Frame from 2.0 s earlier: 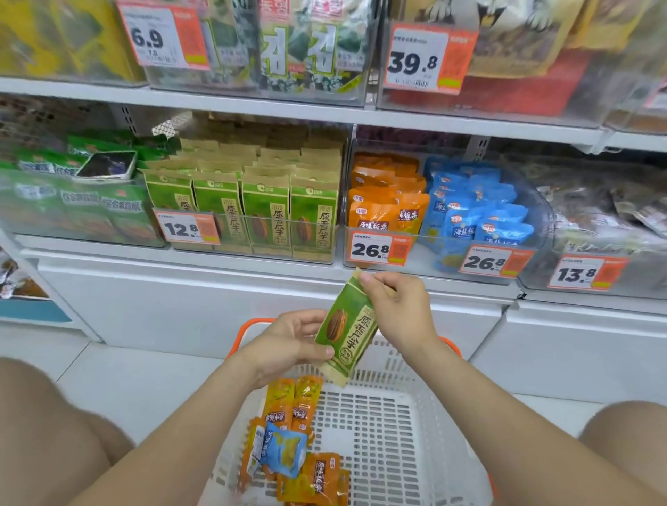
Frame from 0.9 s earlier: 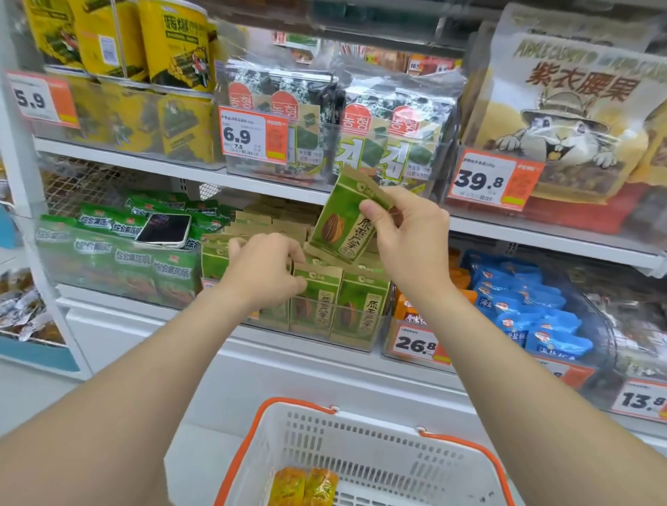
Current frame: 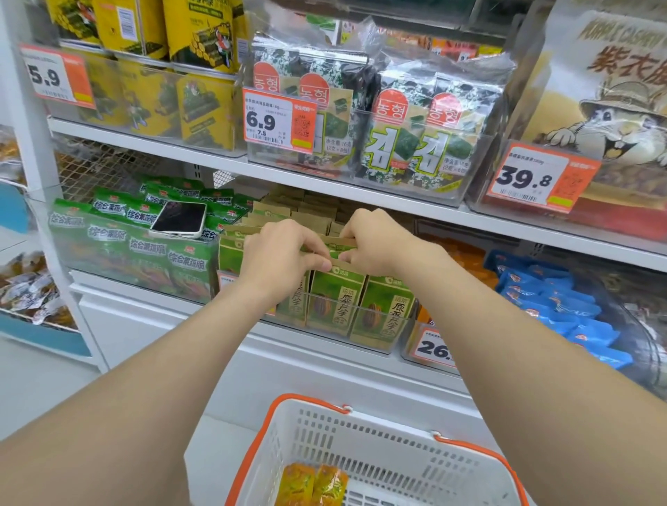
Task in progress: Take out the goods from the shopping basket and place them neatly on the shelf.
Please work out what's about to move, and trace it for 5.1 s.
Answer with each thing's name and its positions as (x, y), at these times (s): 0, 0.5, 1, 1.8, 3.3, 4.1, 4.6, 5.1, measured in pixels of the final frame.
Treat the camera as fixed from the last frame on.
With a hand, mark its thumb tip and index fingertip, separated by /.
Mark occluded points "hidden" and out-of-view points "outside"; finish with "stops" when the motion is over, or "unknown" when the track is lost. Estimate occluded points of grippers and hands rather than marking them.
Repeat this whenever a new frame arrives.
blue chestnut pouch: hidden hidden hidden hidden outside (481, 457) (588, 329) (561, 358)
left hand: (332, 262)/(326, 261) (332, 262)/(333, 233) (346, 270)/(343, 242) (341, 266)/(328, 244) (364, 499)/(364, 480) (473, 452)/(474, 433) (574, 341)/(565, 306) (551, 352)/(540, 350)
right hand: (338, 258)/(353, 252) (348, 261)/(363, 260) (357, 243)/(344, 242) (369, 258)/(360, 250) outside/(393, 487) (476, 406)/(460, 388) (593, 352)/(578, 326) (614, 349)/(594, 343)

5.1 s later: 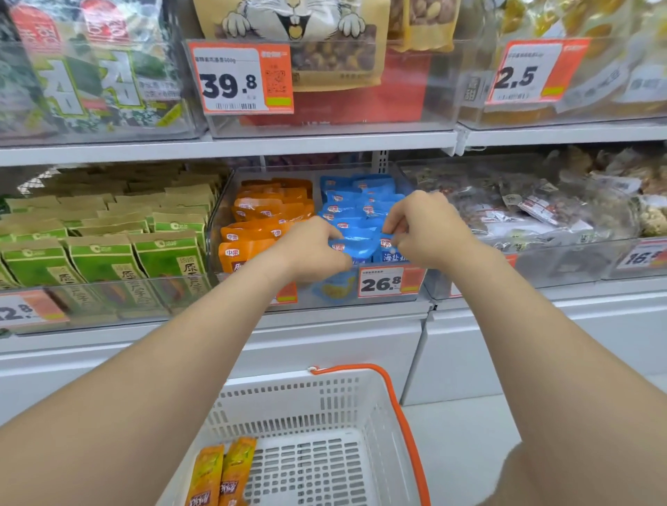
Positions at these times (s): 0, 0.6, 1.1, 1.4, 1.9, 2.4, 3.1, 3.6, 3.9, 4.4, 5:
blue chestnut pouch: (350, 261) (353, 264) (357, 265) (354, 262) (334, 274) stops
orange chestnut pouch: hidden hidden hidden hidden outside outside outside (278, 388) (290, 242) (291, 224) (284, 249)
left hand: (347, 258)/(342, 260) (351, 243)/(353, 244) (354, 243)/(354, 244) (355, 252)/(347, 215) (298, 274)/(298, 271) (233, 490)/(229, 496) outside (288, 375)/(270, 358) (246, 279)/(241, 251) (240, 256)/(245, 234) (245, 256)/(256, 233)
right hand: (406, 236)/(386, 237) (393, 239)/(379, 235) (391, 248)/(380, 221) (397, 252)/(392, 222) (333, 291)/(325, 302) (286, 466)/(282, 478) (297, 446)/(287, 447) (279, 357)/(282, 358) (308, 213)/(299, 209) (305, 196)/(292, 190) (279, 247)/(282, 225)

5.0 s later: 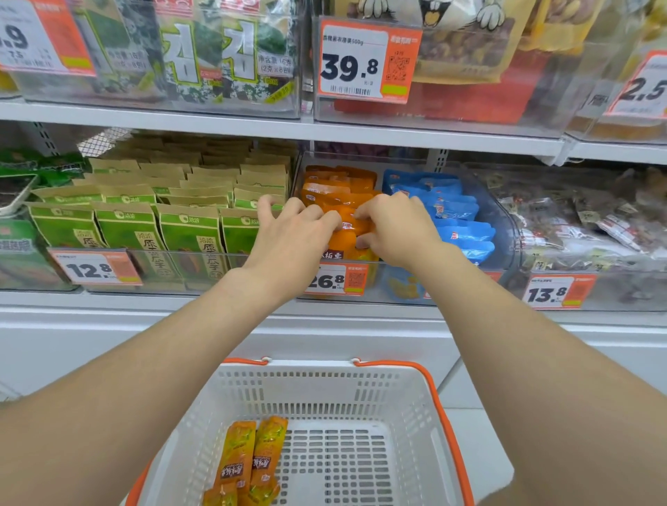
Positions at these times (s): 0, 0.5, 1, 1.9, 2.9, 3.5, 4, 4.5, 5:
orange chestnut pouch: (220, 497) (220, 497) (220, 497) (220, 497) (294, 435) (366, 263) (383, 219) (358, 241) (370, 254)
left hand: (321, 242)/(335, 221) (323, 244)/(338, 231) (322, 304)/(336, 307) (239, 444)/(247, 452) (283, 430)/(273, 430) (321, 280)/(329, 263) (319, 248)/(333, 218) (314, 239)/(326, 223) (309, 246)/(322, 236)
right hand: (353, 238)/(355, 215) (411, 244)/(403, 223) (448, 245)/(417, 231) (308, 439)/(300, 440) (323, 415)/(314, 388) (364, 237)/(361, 211) (387, 198)/(382, 185) (371, 238)/(357, 225) (381, 243)/(376, 232)

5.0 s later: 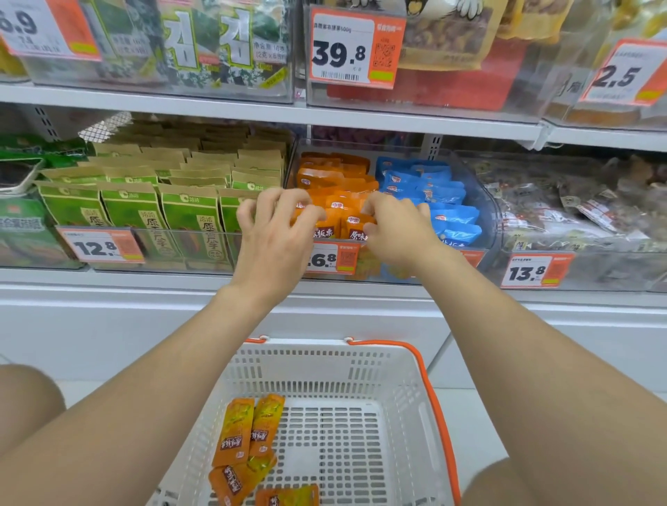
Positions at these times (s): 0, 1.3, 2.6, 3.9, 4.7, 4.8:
orange chestnut pouch: (288, 497) outside (370, 165) (320, 167) stops
left hand: (303, 226)/(314, 215) outside (313, 214)/(314, 206) (307, 195)/(291, 205) (308, 187)/(305, 180) (301, 182)/(305, 177)
right hand: (371, 224)/(366, 213) (334, 425)/(330, 436) (388, 157)/(389, 145) (337, 163)/(327, 150) (329, 184)/(321, 181) (333, 173)/(319, 175)

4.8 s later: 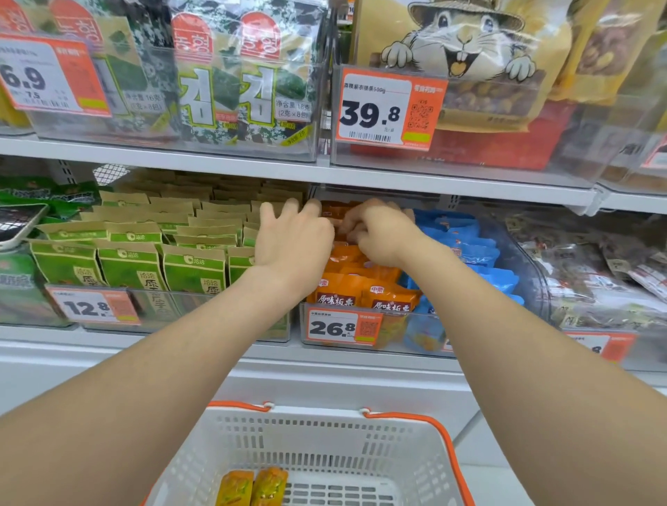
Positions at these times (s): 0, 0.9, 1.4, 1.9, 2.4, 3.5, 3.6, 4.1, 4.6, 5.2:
orange chestnut pouch: (269, 487) (269, 487) (269, 487) outside (340, 439) (419, 216) (414, 213) (405, 215) (401, 232) (396, 232)
left hand: (319, 240)/(323, 233) (318, 371)/(295, 379) outside/(272, 495) outside (326, 409)/(336, 414) (382, 240)/(376, 233) (385, 241)/(383, 230) (380, 243)/(383, 230) (376, 245)/(379, 237) (380, 217)/(382, 225)
right hand: (354, 229)/(338, 230) (338, 459)/(351, 469) (333, 495)/(327, 491) (337, 476)/(334, 485) (358, 432)/(348, 413) (463, 252)/(450, 222) (454, 250)/(441, 232) (434, 220)/(420, 207) (424, 240)/(405, 220) (424, 233)/(415, 229)

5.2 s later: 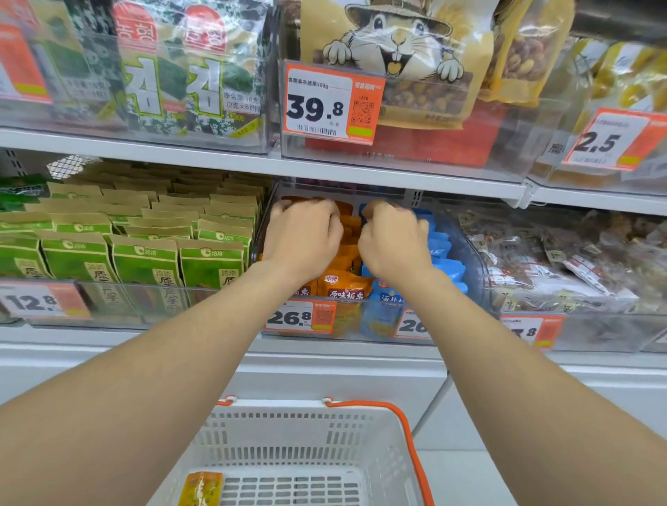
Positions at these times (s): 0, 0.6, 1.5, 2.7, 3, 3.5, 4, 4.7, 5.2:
orange chestnut pouch: outside outside outside (386, 224) (389, 222) (376, 234) (350, 253) (352, 253) hidden
left hand: (334, 210)/(337, 218) (231, 446)/(235, 437) outside (297, 278)/(306, 265) (333, 255)/(339, 254) (334, 254)/(340, 260) (334, 253)/(337, 262) (340, 251)/(347, 249) (289, 270)/(298, 274)
right hand: (377, 225)/(370, 222) (269, 473)/(269, 477) (291, 499)/(287, 501) (394, 220)/(388, 203) (400, 219)/(394, 208) (382, 228)/(378, 222) (364, 251)/(345, 246) (363, 257)/(362, 254) (340, 284)/(337, 289)

